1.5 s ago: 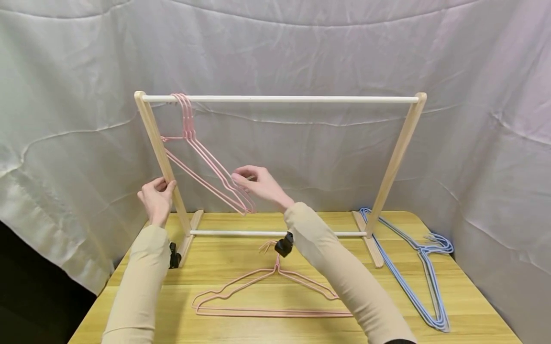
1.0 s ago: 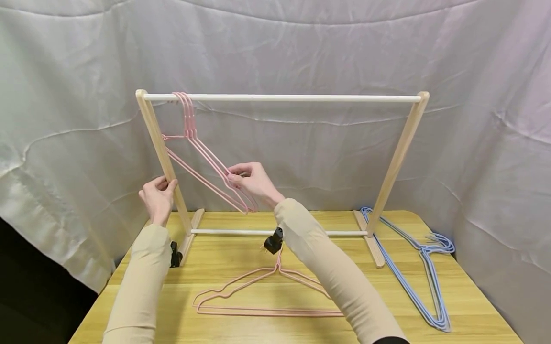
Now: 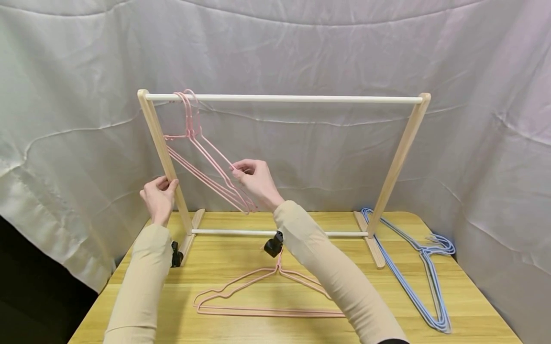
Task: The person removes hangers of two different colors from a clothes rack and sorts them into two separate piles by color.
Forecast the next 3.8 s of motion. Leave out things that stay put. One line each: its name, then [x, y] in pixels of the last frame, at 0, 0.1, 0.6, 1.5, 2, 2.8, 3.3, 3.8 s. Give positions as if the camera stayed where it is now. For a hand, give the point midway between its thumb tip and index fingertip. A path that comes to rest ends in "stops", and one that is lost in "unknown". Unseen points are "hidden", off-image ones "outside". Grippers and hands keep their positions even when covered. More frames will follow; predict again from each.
pink wire hanger: [212, 157] [213, 155] [223, 140] [260, 160] [274, 186] [285, 215] [284, 235] [282, 249]
right hand: [233, 170] [234, 169] [247, 161] [292, 183] [308, 202] [324, 225] [325, 238] [322, 250]

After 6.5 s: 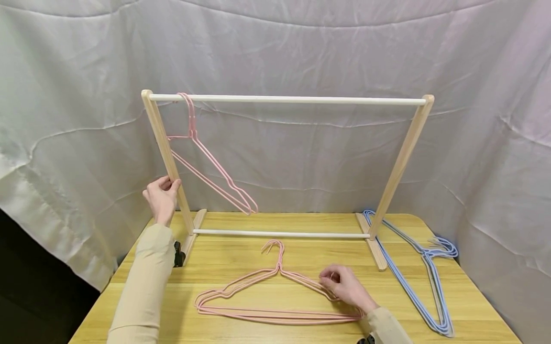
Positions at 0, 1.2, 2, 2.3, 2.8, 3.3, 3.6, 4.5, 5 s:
pink wire hanger: [208, 161] [208, 161] [208, 161] [210, 158] [213, 153] [219, 149] [224, 152] [246, 169] [257, 191]
right hand: [321, 280] [249, 178] [224, 172] [228, 170] [232, 165] [240, 163] [245, 166] [273, 184] [285, 203]

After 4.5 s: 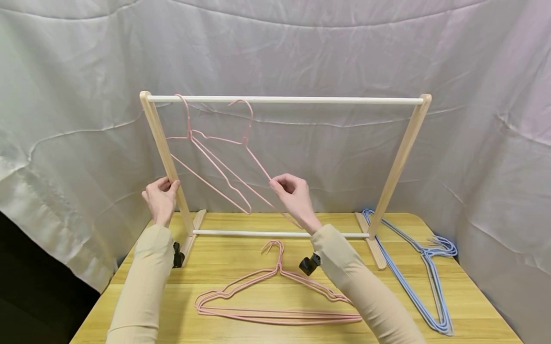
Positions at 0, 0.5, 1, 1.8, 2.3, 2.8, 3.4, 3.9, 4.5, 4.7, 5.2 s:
pink wire hanger: [245, 169] [256, 192] [266, 212] [276, 243] [279, 262] [278, 278] [278, 288] stops
right hand: [272, 184] [284, 203] [296, 222] [310, 249] [313, 264] [312, 276] [312, 284] [312, 284] [312, 274] [306, 252] unknown

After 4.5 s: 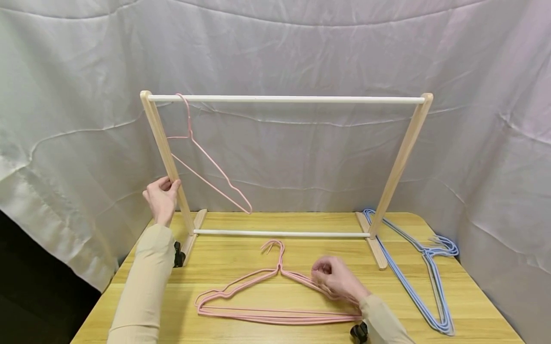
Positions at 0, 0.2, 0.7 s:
right hand: [313, 274] [306, 252] unknown

